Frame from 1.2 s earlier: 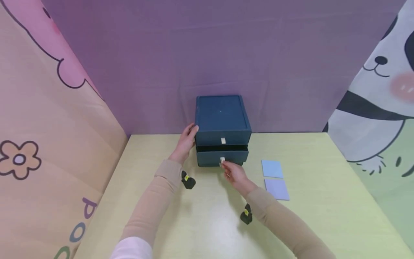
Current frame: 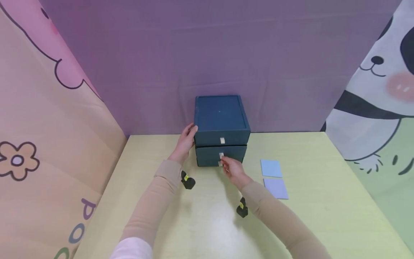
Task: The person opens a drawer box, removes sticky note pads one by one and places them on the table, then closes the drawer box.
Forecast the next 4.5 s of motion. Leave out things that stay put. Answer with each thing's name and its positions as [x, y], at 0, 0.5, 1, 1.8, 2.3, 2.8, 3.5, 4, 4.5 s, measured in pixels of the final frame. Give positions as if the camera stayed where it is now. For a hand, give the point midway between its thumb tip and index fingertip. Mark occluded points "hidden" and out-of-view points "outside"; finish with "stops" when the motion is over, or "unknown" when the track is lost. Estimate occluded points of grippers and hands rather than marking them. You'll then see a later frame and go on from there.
right hand: [222, 158] [222, 156] [221, 155] [222, 155] [224, 164] [224, 167] [221, 165] stops

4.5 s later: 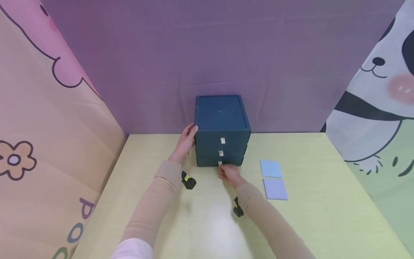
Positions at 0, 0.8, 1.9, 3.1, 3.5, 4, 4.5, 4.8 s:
right hand: [220, 166] [220, 167] [222, 168] [221, 170] [221, 172] [221, 174] [221, 176] [221, 178]

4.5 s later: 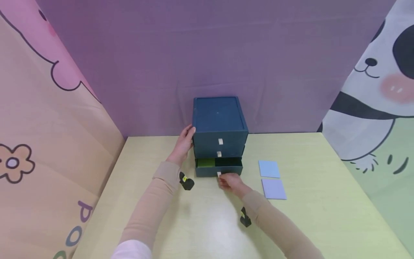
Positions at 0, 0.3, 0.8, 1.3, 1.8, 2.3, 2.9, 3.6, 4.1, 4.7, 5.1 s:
dark blue drawer with white pull tab: [219, 168] [219, 169] [219, 169] [219, 170] [220, 170] [219, 171] [220, 171] [220, 173] stops
right hand: [220, 177] [220, 179] [220, 180] [221, 181] [221, 182] [222, 183] [222, 184] [223, 188] [222, 189] [223, 191] [223, 194]

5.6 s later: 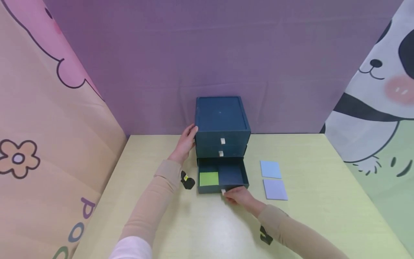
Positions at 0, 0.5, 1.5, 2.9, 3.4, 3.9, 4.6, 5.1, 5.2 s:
right hand: [225, 196] [226, 199] [226, 203] [223, 205] [212, 175] [208, 174] [215, 181] [214, 186] [215, 187]

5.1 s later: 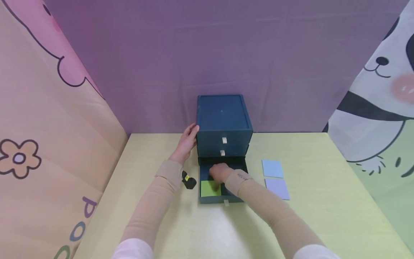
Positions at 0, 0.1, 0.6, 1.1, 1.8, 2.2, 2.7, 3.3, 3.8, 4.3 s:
green sticky note pad: [210, 189] [210, 189] [210, 189] [210, 188] [212, 185] [212, 185] [212, 185] [212, 179] [216, 177] [220, 175]
right hand: [216, 185] [217, 186] [217, 188] [218, 186] [217, 179] [217, 178] [217, 177] [219, 171] [224, 168] [228, 168]

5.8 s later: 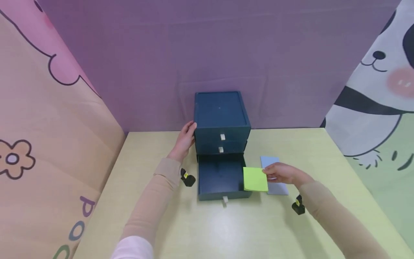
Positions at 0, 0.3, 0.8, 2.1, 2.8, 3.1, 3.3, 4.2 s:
green sticky note pad: [256, 179] [263, 189] [278, 206] [282, 212] stops
right hand: [262, 173] [270, 183] [284, 198] [291, 205] [292, 202] [290, 195] [287, 191] [260, 176]

